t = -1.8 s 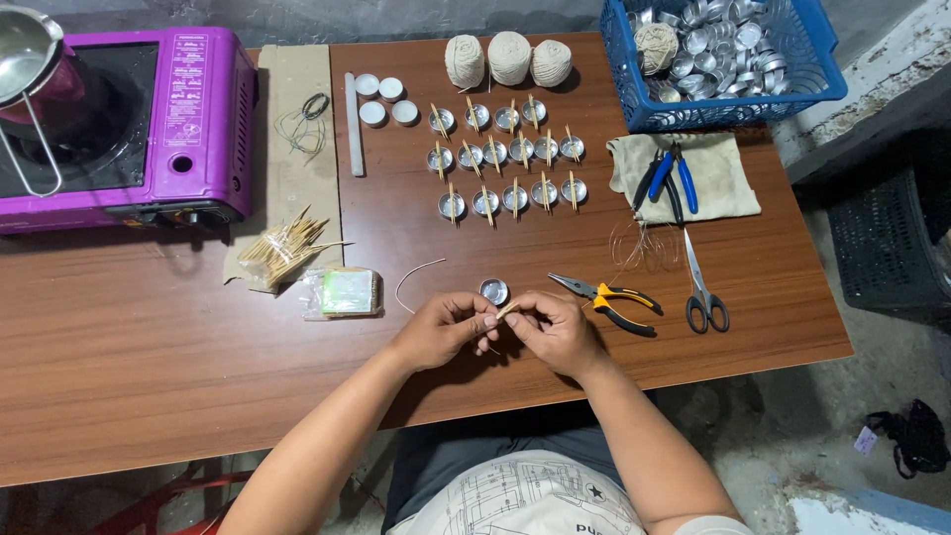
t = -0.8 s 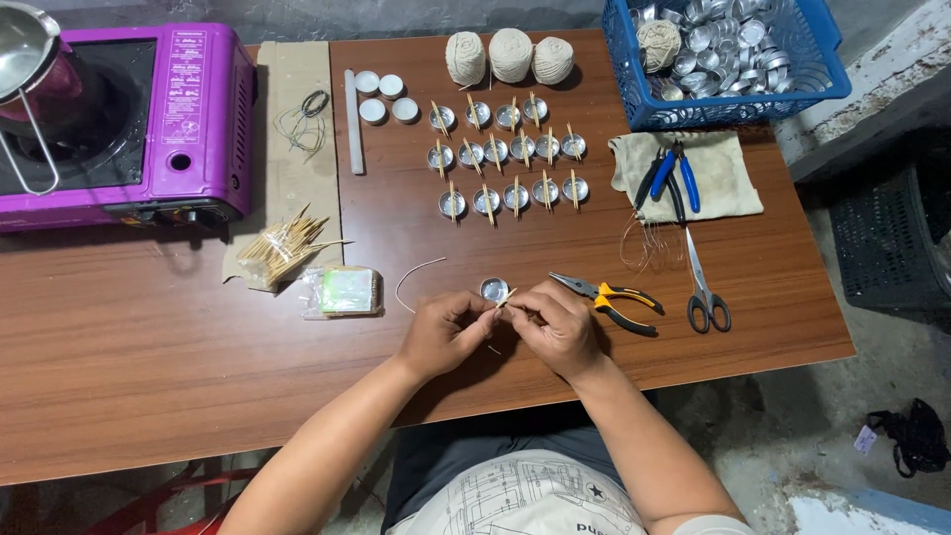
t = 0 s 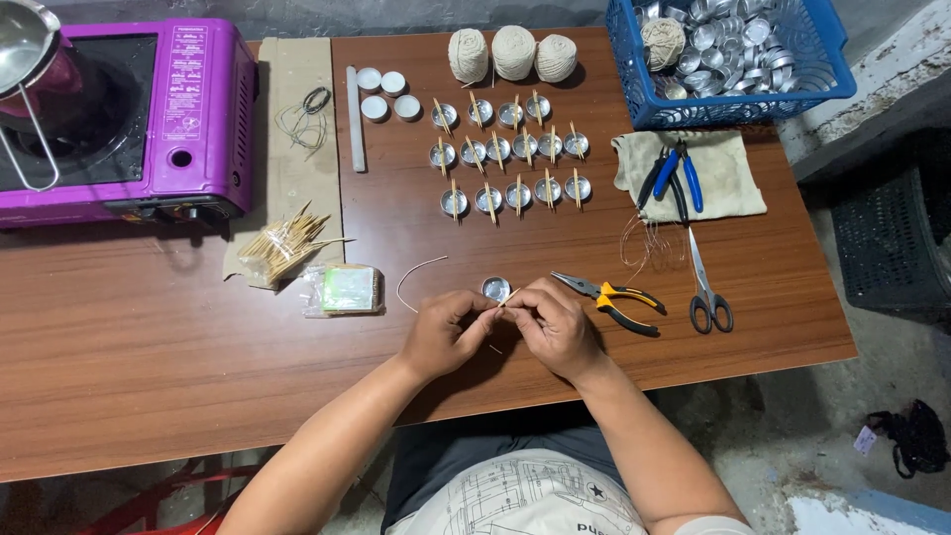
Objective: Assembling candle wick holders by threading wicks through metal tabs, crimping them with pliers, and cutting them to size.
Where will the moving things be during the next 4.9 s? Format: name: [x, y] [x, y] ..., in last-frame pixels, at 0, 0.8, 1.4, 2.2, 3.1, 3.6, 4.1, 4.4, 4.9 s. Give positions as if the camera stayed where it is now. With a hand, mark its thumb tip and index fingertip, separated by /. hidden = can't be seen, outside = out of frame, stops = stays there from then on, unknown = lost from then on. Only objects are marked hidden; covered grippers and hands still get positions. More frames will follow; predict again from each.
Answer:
loose coil of thin copper wire: [643, 245] [643, 247] [642, 249] [636, 244] [625, 241] stops
right hand: [507, 305]/[504, 303] [508, 306]/[505, 308] [536, 296]/[528, 257] [517, 304]/[515, 275] [512, 311]/[503, 301] [510, 306]/[499, 308] [512, 306]/[519, 327] [516, 306]/[512, 301] [516, 306]/[518, 309]

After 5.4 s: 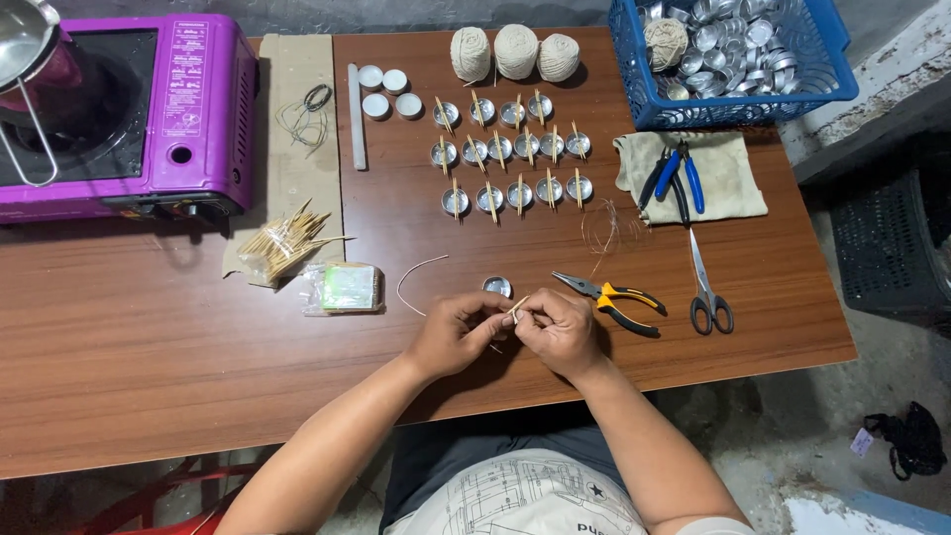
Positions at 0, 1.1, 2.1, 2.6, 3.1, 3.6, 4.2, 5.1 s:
black-handled scissors: [706, 290] [706, 290] [707, 301] [633, 339] [544, 393] [537, 383] stops
loose coil of thin copper wire: [609, 230] [630, 228] stops
right hand: [515, 306]/[522, 315] [645, 277]/[638, 268] [708, 328]/[725, 307] [627, 376]/[610, 347] [543, 428]/[528, 400] [535, 409]/[520, 396] [524, 403]/[519, 390] [518, 402]/[518, 391]

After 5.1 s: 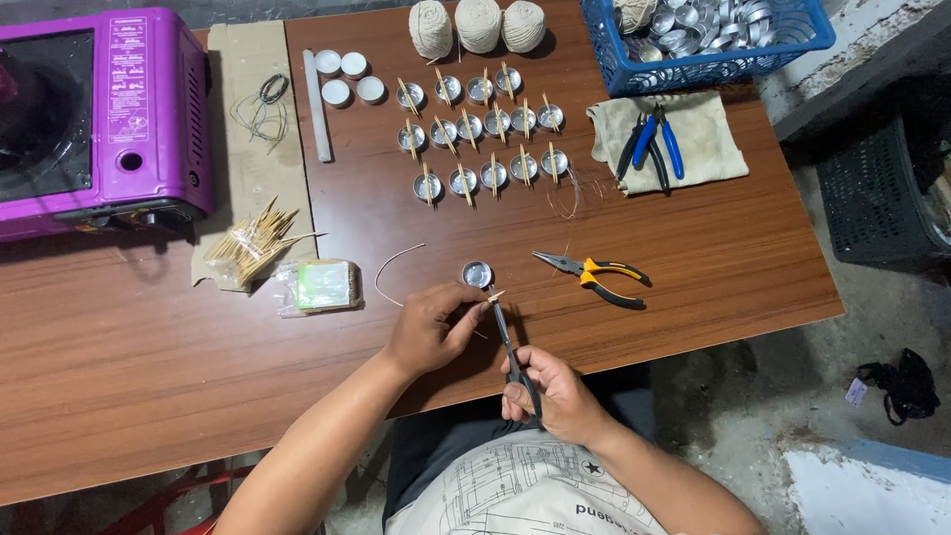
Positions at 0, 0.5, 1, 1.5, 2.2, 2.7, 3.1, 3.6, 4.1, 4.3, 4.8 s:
wooden toothpick holder with wick: [492, 299] [477, 289] [474, 288] [471, 289] [482, 293] [489, 296] [495, 308] [486, 320] [477, 327] [478, 316] [488, 301]
black-handled scissors: [516, 369] [617, 311] [707, 279] [697, 271] stops
left hand: [485, 308]/[487, 302] [479, 300]/[481, 295] [470, 295]/[476, 294] [469, 298]/[474, 296] [478, 298]/[482, 291] [484, 303]/[484, 295] [489, 313]/[485, 302] [476, 307]/[474, 287] [474, 311]/[473, 287] [481, 315]/[480, 294] [493, 328]/[497, 319]
right hand: [503, 388]/[503, 377] [593, 341]/[606, 347] [692, 294]/[710, 283] [701, 284]/[705, 275] [487, 292]/[485, 293] [484, 298]/[480, 307] [497, 308]/[499, 315] [490, 315]/[492, 319] [480, 319]/[481, 325] [485, 314]/[489, 320] [500, 297]/[497, 307]

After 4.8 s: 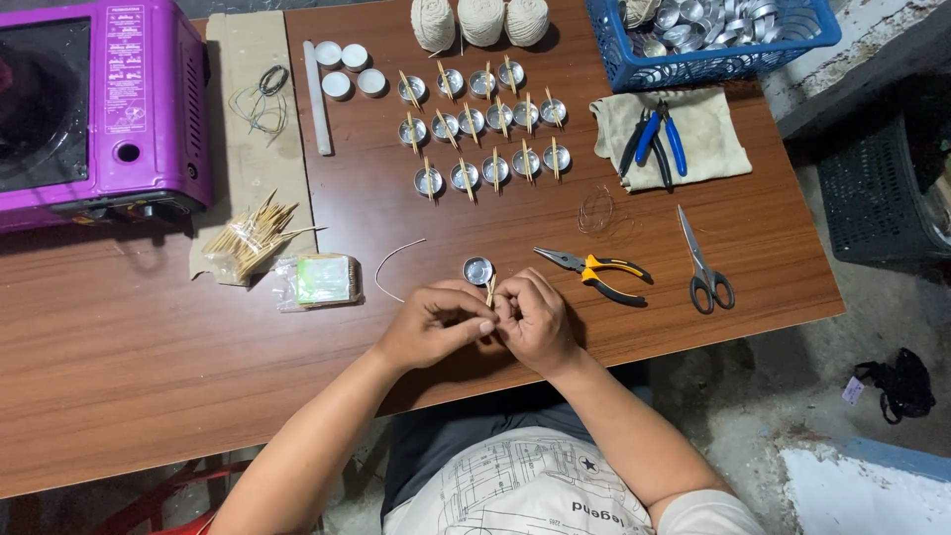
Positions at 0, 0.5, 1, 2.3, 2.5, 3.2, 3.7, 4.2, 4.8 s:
wooden toothpick holder with wick: [490, 296] [493, 298] [478, 304] [486, 292] [478, 288] [484, 293] [486, 309] [490, 317] [493, 324]
yellow and black needle-nose pliers: [588, 269] [588, 269] [588, 269] [588, 269] [588, 269] [595, 277] [551, 345] [553, 362] [554, 360]
left hand: [496, 323]/[499, 314] [489, 302]/[484, 289] [470, 298]/[473, 271] [486, 306]/[487, 293] [480, 302]/[479, 292] [487, 310]/[485, 300] [490, 324]/[488, 318] [495, 330]/[494, 325] [495, 334]/[496, 329]
right hand: [502, 292]/[499, 302] [496, 296]/[494, 304] [485, 306]/[486, 313] [499, 292]/[492, 295] [542, 293]/[544, 279] [614, 293]/[619, 290] [599, 352]/[559, 343] [585, 365]/[585, 374] [586, 358]/[585, 370]

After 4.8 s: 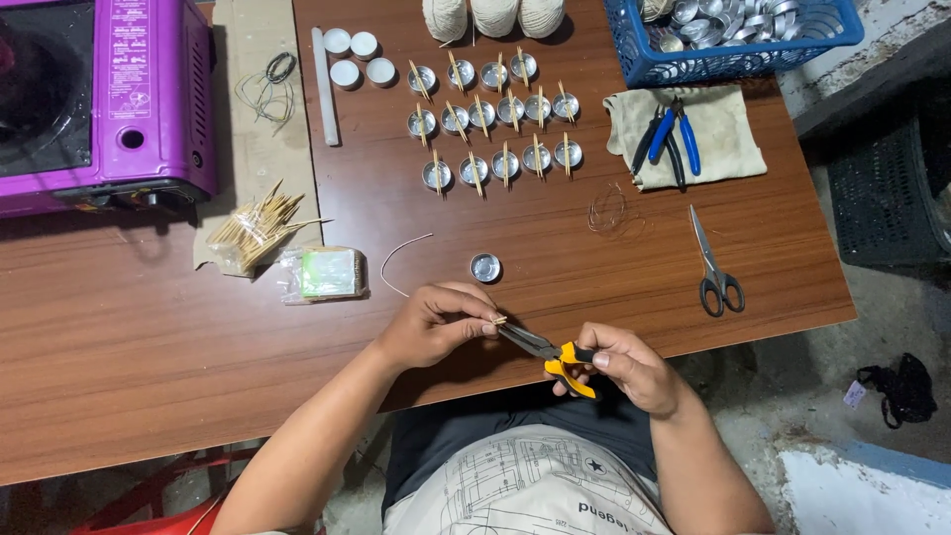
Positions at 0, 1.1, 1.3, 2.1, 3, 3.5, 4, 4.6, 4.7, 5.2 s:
wooden toothpick holder with wick: [499, 320] [499, 318] [499, 317] [492, 311] [489, 298] [501, 285] [475, 317] [495, 286] [497, 286] [478, 307]
yellow and black needle-nose pliers: [560, 358] [560, 354] [559, 354] [537, 353] [536, 341] [545, 334] [525, 357] [535, 339] [538, 339] [522, 355]
left hand: [501, 330]/[502, 326] [502, 329]/[503, 325] [502, 329]/[503, 324] [498, 319]/[501, 312] [486, 312]/[487, 302] [488, 306]/[496, 291] [484, 309]/[501, 295] [478, 300]/[487, 299] [480, 304]/[487, 287] [491, 312]/[498, 301]
right hand: [593, 357]/[591, 369] [589, 355]/[586, 367] [587, 356]/[585, 368] [552, 348]/[522, 358] [548, 338]/[522, 351] [556, 334]/[531, 338] [537, 352]/[516, 367] [548, 336]/[523, 347] [551, 336]/[525, 344] [537, 347]/[515, 366]

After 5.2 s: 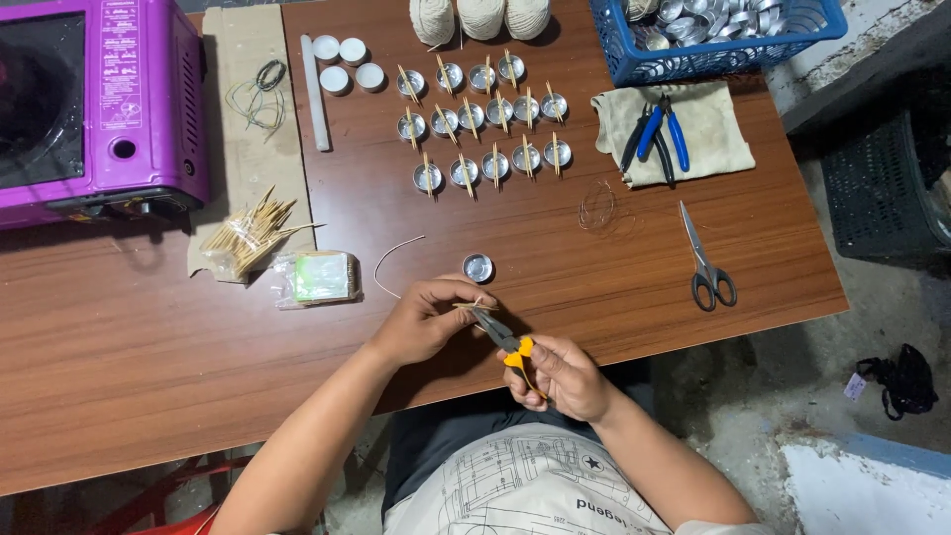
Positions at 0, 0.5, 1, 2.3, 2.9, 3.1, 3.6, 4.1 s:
wooden toothpick holder with wick: [473, 306] [465, 307] [491, 281] [483, 296] [492, 310] [488, 307] [488, 307] [496, 298]
yellow and black needle-nose pliers: [517, 352] [511, 354] [531, 336] [587, 277] stops
left hand: [485, 311]/[492, 299] [467, 316]/[472, 297] [485, 316]/[488, 294] [489, 312]/[488, 301] [493, 323]/[493, 313] [491, 327]/[493, 318] [487, 328]/[488, 323] [487, 318]/[490, 315]
right hand: [532, 344]/[511, 364] [525, 347]/[508, 368] [545, 330]/[527, 347] [548, 305]/[542, 282] [486, 314]/[481, 312] [477, 315]/[475, 316] [481, 310]/[480, 313] [492, 305]/[478, 300]

